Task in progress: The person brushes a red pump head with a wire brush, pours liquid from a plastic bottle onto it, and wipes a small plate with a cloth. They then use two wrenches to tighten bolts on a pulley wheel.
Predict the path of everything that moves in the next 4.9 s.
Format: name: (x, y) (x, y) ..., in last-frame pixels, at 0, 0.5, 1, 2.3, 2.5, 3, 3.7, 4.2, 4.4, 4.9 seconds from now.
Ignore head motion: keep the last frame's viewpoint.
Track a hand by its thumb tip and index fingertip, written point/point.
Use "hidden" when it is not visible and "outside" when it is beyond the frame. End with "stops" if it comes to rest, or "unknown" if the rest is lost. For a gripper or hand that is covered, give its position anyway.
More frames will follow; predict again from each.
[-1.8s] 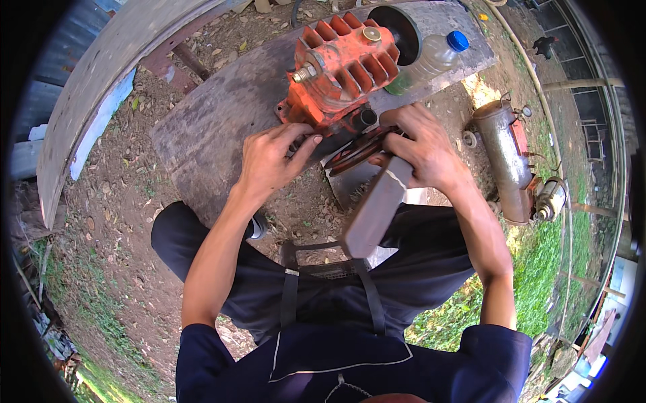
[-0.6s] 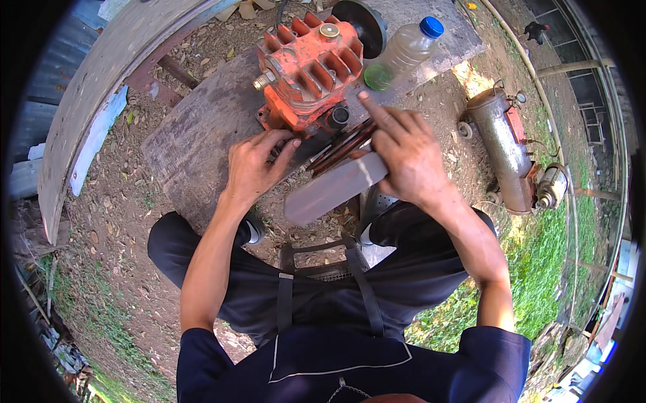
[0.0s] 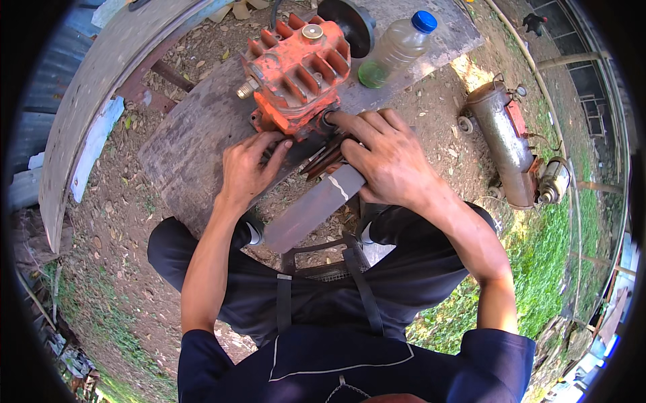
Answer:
wooden wire brush: (317, 208) (320, 192) (322, 192) (325, 196) (360, 181) (376, 204) (374, 186) (375, 185) (374, 184) (370, 183)
left hand: (287, 144)/(282, 140) (283, 147)/(277, 143) (289, 153)/(279, 151) (294, 140)/(287, 129) (323, 126)/(316, 116) (307, 109)/(299, 103) (312, 111)/(293, 110) (306, 107)/(294, 101) (319, 110)/(304, 105) (315, 107)/(298, 112)
right hand: (361, 176)/(353, 154) (359, 162)/(352, 146) (364, 165)/(350, 145) (366, 162)/(356, 145) (402, 161)/(397, 144) (422, 178)/(423, 162) (422, 168)/(416, 149) (422, 169)/(423, 153) (421, 167)/(421, 151) (417, 167)/(415, 150)

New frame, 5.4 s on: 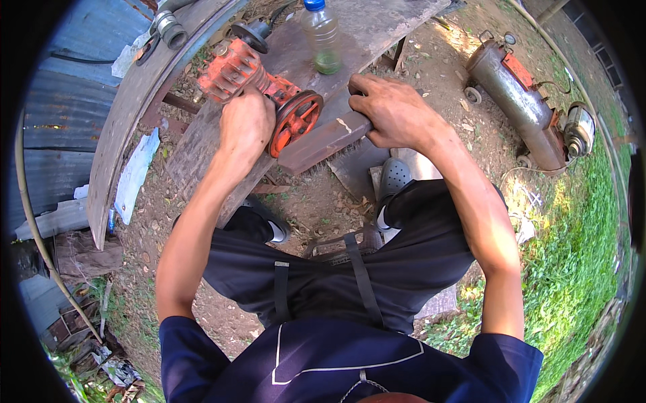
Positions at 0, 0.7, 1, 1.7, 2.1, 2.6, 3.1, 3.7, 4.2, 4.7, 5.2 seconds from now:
wooden wire brush: (326, 142) (355, 79) (364, 77) (341, 95) (362, 83) (341, 92) (357, 83) (360, 101) (363, 86) (366, 78) (373, 81)
left hand: (263, 99)/(253, 99) (256, 151)/(253, 136) (299, 160)/(284, 146) (292, 161)/(281, 156) (293, 155)/(279, 139) (288, 150)/(275, 139) (288, 147)/(278, 137) (293, 156)/(281, 149) (292, 154)/(282, 141) (292, 146)/(281, 128) (293, 156)/(283, 144)
right hand: (372, 122)/(362, 107) (393, 86)/(389, 74) (382, 83)/(376, 72) (344, 81)/(343, 70) (364, 91)/(362, 80) (344, 79)/(340, 70) (353, 93)/(348, 76) (358, 119)/(361, 106) (369, 100)/(370, 92) (364, 93)/(362, 81) (367, 99)/(367, 88)

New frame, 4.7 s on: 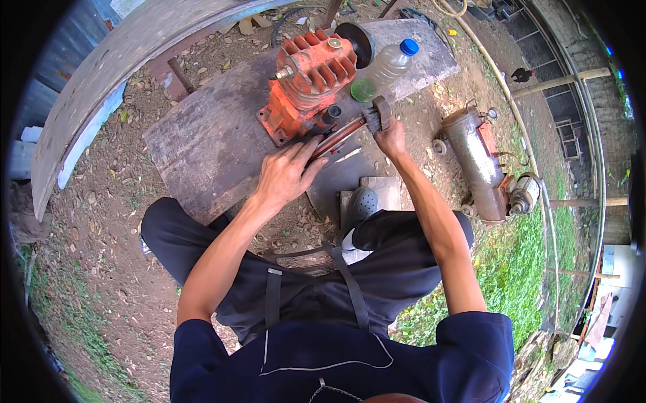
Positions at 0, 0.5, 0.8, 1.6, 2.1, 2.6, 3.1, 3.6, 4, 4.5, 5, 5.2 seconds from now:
wooden wire brush: (381, 114) (381, 117) (367, 129) (377, 119) (370, 122) (385, 116) (368, 132) (383, 114) (383, 113) (370, 129) (374, 117) (362, 136)
red pulley wheel: (337, 137) (334, 141) (323, 150) (332, 143) (329, 147) (338, 140) (328, 149) (340, 138) (333, 142) (328, 148) (332, 141) (331, 141)
left hand: (323, 160)/(316, 138) (314, 169)/(303, 153) (311, 171)/(300, 156) (319, 165)/(305, 156) (316, 164)/(302, 157) (322, 165)/(307, 159) (319, 164)/(304, 155) (322, 162)/(309, 149) (307, 173)/(298, 158) (319, 167)/(308, 153) (308, 168)/(293, 161) (300, 167)/(292, 157)
right hand: (374, 126)/(375, 115) (370, 131)/(373, 121) (373, 110)/(376, 105) (384, 121)/(383, 110) (380, 113)/(379, 104) (391, 116)/(391, 107) (382, 113)/(381, 103) (391, 118)/(389, 106) (391, 116)/(390, 105) (382, 118)/(382, 107) (381, 133)/(386, 125) (376, 155)/(378, 146)

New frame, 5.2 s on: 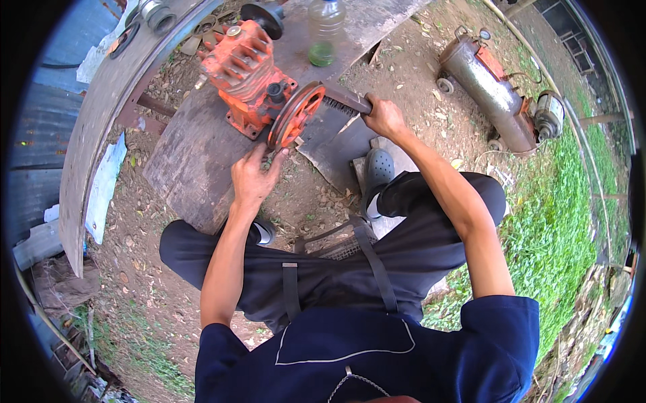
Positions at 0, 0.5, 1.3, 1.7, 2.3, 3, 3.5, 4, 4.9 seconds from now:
wooden wire brush: (346, 98) (368, 82) (346, 37) (338, 32) stops
plastic bottle with blue cap: (325, 30) (325, 30) (325, 30) (291, 27) (235, 24) (393, 22) (371, 101) (376, 90) (348, 51)
left hand: (281, 151)/(270, 145) (237, 145)/(240, 140) (250, 147)/(250, 141) (260, 142)/(257, 135) (265, 141)/(265, 140) (255, 131)/(256, 130) (247, 137)/(248, 131) (282, 141)/(264, 123) (298, 145)/(278, 119)
right hand: (367, 113)/(368, 102) (382, 103)/(385, 92) (336, 37)/(346, 17) (303, 50)/(314, 8) (269, 43)/(284, 28) (396, 52)/(412, 25) (387, 129)/(386, 82) (421, 105)/(396, 55) (413, 32)/(355, 11)

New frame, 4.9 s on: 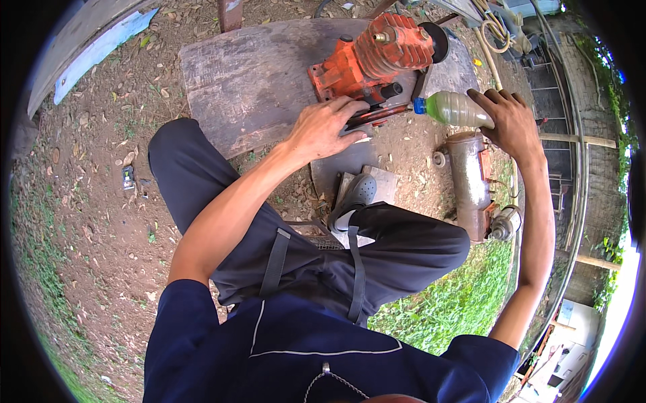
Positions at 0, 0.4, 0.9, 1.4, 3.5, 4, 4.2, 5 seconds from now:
plastic bottle with blue cap: (456, 109) (452, 107) (461, 113) (466, 111) (438, 196) (439, 204) (434, 202) (444, 199)
red pulley wheel: (378, 115) (375, 115) (378, 113) (389, 109) (364, 103) stops
left hand: (364, 136)/(364, 106) (353, 136)/(347, 113) (356, 129)/(346, 120) (377, 122)/(365, 112) (356, 116)/(345, 107) (352, 118)/(344, 104) (347, 125)/(340, 109) (355, 117)/(348, 105)
right hand: (489, 126)/(473, 89) (487, 127)/(471, 88) (488, 133)/(479, 94) (484, 129)/(476, 94) (410, 191)/(415, 176) (408, 198)/(410, 182) (401, 197)/(406, 179) (409, 190)/(415, 179)

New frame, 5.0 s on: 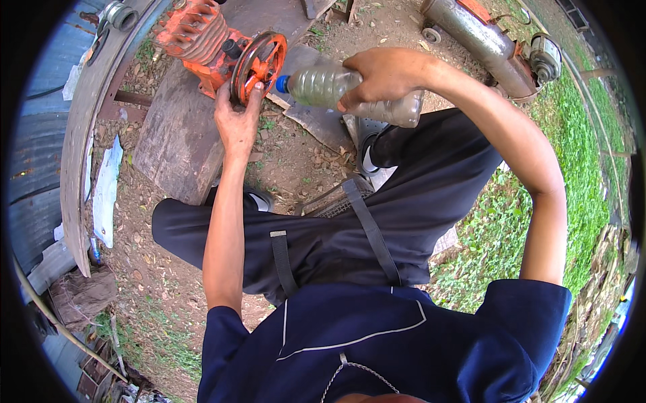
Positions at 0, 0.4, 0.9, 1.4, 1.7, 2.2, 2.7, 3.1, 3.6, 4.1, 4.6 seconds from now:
wooden wire brush: (308, 8) (308, 8) (308, 8) hidden hidden hidden outside (324, 85) (288, 109) (311, 90) (276, 114)
plastic bottle with blue cap: (348, 93) (341, 109) (340, 114) (354, 59) (328, 5) outside (269, 1) stops
left hand: (256, 87)/(244, 83) (260, 99)/(250, 90) (258, 101)/(249, 97) (254, 100)/(244, 93) (251, 93)/(241, 88) (261, 101)/(252, 96) (220, 105)/(214, 100) (243, 102)/(235, 93) (243, 108)/(240, 104) (237, 107)/(240, 102) (223, 105)/(232, 103)
right hand: (345, 105)/(361, 83) (336, 121)/(348, 99) (335, 130)/(342, 104) (351, 77)/(361, 52) outside (261, 9)/outside (313, 15)/(323, 12) (328, 114)/(331, 118) (297, 137)/(309, 116) (310, 117)/(327, 101) (281, 144)/(296, 111)

